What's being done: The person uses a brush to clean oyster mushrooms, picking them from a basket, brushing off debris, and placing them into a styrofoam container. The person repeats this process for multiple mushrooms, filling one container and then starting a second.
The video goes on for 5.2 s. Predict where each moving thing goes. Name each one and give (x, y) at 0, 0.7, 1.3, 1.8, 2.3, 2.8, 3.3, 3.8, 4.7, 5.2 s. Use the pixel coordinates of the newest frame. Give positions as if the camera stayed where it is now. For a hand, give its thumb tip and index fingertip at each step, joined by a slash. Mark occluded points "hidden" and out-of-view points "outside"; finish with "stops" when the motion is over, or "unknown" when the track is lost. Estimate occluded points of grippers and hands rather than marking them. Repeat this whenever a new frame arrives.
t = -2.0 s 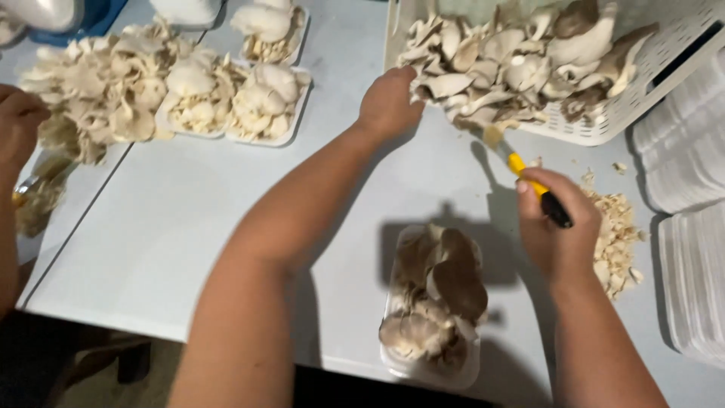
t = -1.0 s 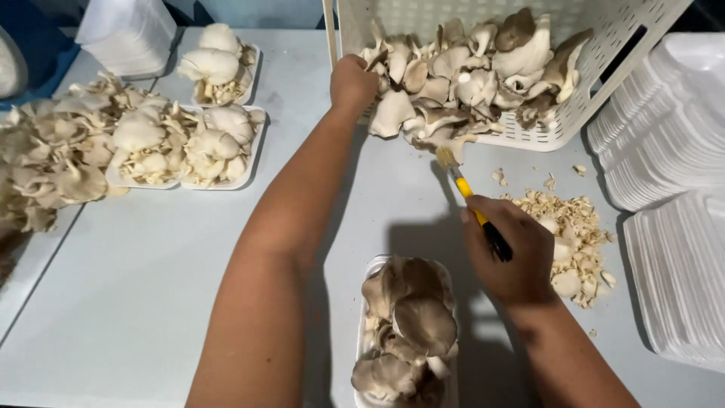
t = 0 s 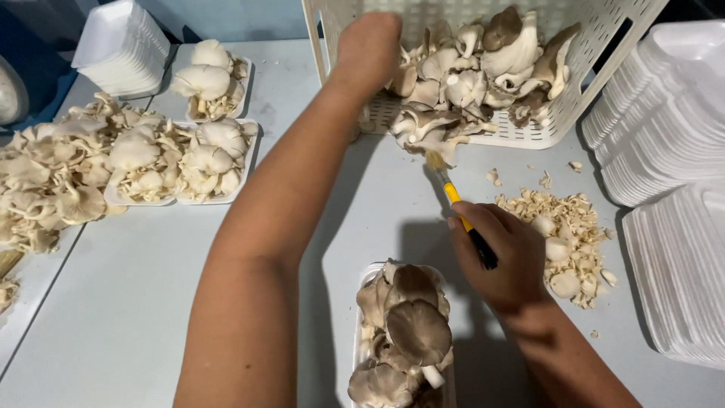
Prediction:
yellow and black brush: (459, 206) (467, 203) (410, 230) (423, 225) (448, 209) (455, 209) (448, 211) stops
small oyster mushroom: hidden hidden (356, 192) (343, 205) (345, 247) (332, 309) (379, 354) hidden hidden hidden
left hand: (375, 47)/(392, 49) (411, 68)/(424, 67) (342, 181)/(357, 177) (336, 202)/(347, 190) (334, 250)/(342, 236) (327, 303)/(331, 295) (373, 369)/(350, 355) (377, 366)/(334, 350) (400, 351)/(416, 343) (369, 347)/(388, 359)
right hand: (454, 218)/(455, 208) (462, 217)/(461, 207) (422, 243)/(417, 231) (439, 236)/(432, 226) (455, 215)/(454, 210) (461, 215)/(457, 209) (454, 218)/(451, 212) stops

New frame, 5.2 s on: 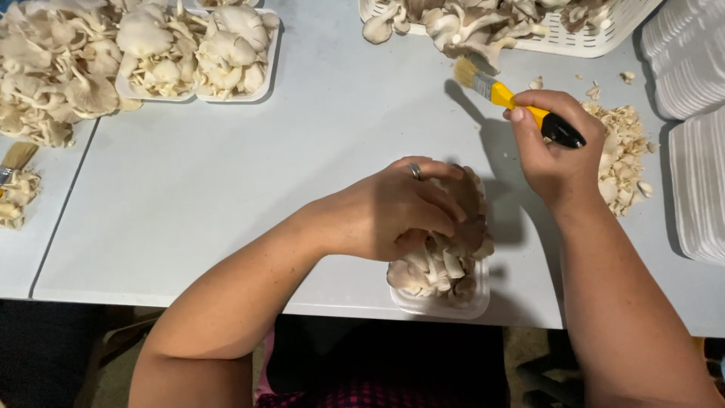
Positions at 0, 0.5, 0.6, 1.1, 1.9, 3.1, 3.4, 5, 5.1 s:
yellow and black brush: (514, 102) (516, 98) (519, 99) (522, 97) (521, 94) (510, 99) (511, 99) (486, 108) (493, 106)
foam tray of brown oyster mushrooms: (442, 244) (442, 244) (442, 244) (442, 244) (442, 244) (392, 236) (317, 212) (167, 188) (167, 188)
left hand: (424, 232)/(445, 241) (441, 237)/(431, 246) (442, 231)/(441, 237) (353, 125)/(384, 126) (382, 300)/(367, 253) (349, 288)/(357, 247) (288, 273)/(290, 235) (243, 187)/(269, 164) (505, 166)/(550, 138)
right hand: (518, 111)/(514, 104) (519, 110)/(516, 103) (522, 108)/(519, 100) (527, 103)/(524, 98) (530, 98)/(525, 95) (521, 105)/(513, 97) (521, 105)/(513, 97) (486, 121)/(482, 114) (488, 120)/(484, 111)

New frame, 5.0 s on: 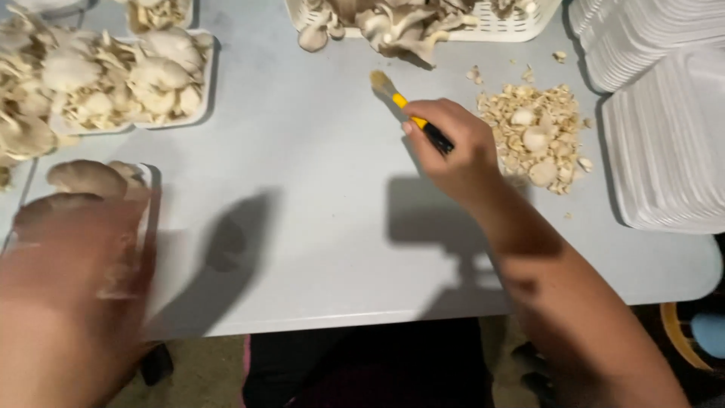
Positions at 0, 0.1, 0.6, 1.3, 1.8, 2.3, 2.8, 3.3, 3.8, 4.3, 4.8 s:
yellow and black brush: (409, 110) (414, 107) (424, 103) (439, 86) (450, 74) (445, 83) (476, 121) (444, 101) (413, 74) (409, 60) (378, 102)
empty white foam tray: (697, 136) (697, 136) outside (455, 146) (364, 260) (297, 213) (59, 328) (239, 346) (176, 329) (182, 332) (159, 347)
left hand: (171, 218)/(195, 192) (406, 171)/(444, 139) (702, 163)/(713, 196) (362, 293)/(350, 178) (336, 305)/(333, 305) (260, 321)/(273, 296) outside outside/(213, 398) outside/(146, 396) outside outside
right hand: (411, 123)/(407, 116) (411, 122)/(407, 114) (424, 122)/(417, 111) (440, 102)/(436, 88) (453, 88)/(448, 77) (449, 95)/(444, 86) (453, 128)/(460, 134) (428, 111)/(434, 106) (398, 78)/(417, 93) (395, 47)/(414, 61) (376, 77)/(386, 96)

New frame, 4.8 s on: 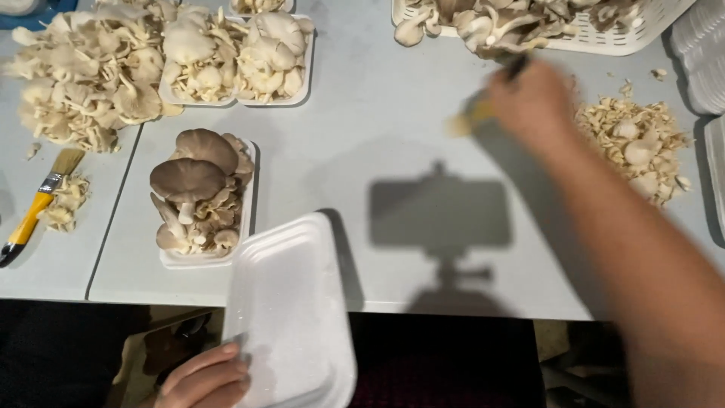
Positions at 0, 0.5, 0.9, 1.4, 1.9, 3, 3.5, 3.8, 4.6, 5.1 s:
yellow and black brush: (487, 102) (585, 173) (581, 209) (644, 169) outside (685, 66) (691, 65) (655, 63) (514, 121) (517, 129)
empty white foam tray: (290, 315) (282, 313) (313, 315) (331, 312) (461, 278) (476, 244) stops
large fan-shaped oyster mushroom: (510, 45) (510, 45) (510, 45) (510, 45) (510, 45) (510, 45) (533, 19) (509, 29) (450, 89) (445, 92)
left hand: (242, 398)/(249, 381) (239, 400)/(245, 381) (272, 400)/(277, 378) (286, 391)/(298, 367) (437, 326)/(439, 312) (544, 53)/(553, 50) (547, 33)/(541, 42) (490, 21)/(496, 8) (417, 81)/(415, 72) (414, 82)/(412, 74)
right hand: (492, 77)/(496, 96) (583, 167)/(575, 183) (577, 228)/(567, 219) (645, 170)/(635, 172) outside (693, 65)/(683, 63) (691, 68)/(684, 61) (674, 62)/(661, 57) (528, 128)/(519, 121) (512, 141)/(507, 136)

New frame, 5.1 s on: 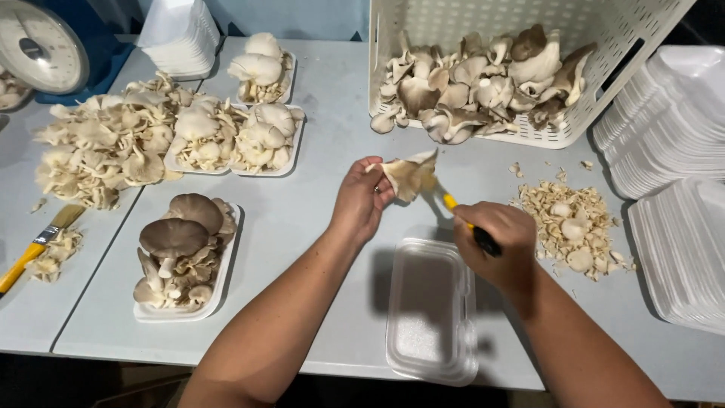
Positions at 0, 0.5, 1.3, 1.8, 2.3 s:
yellow and black brush: (457, 211) (439, 215) (507, 190) (457, 219) (431, 214)
large fan-shaped oyster mushroom: (409, 176) (409, 171) (409, 175) (418, 179) (402, 160)
right hand: (453, 220)/(449, 216) (453, 227)/(449, 222) (505, 204)/(501, 198) (470, 235)/(463, 227) (434, 227)/(427, 219)

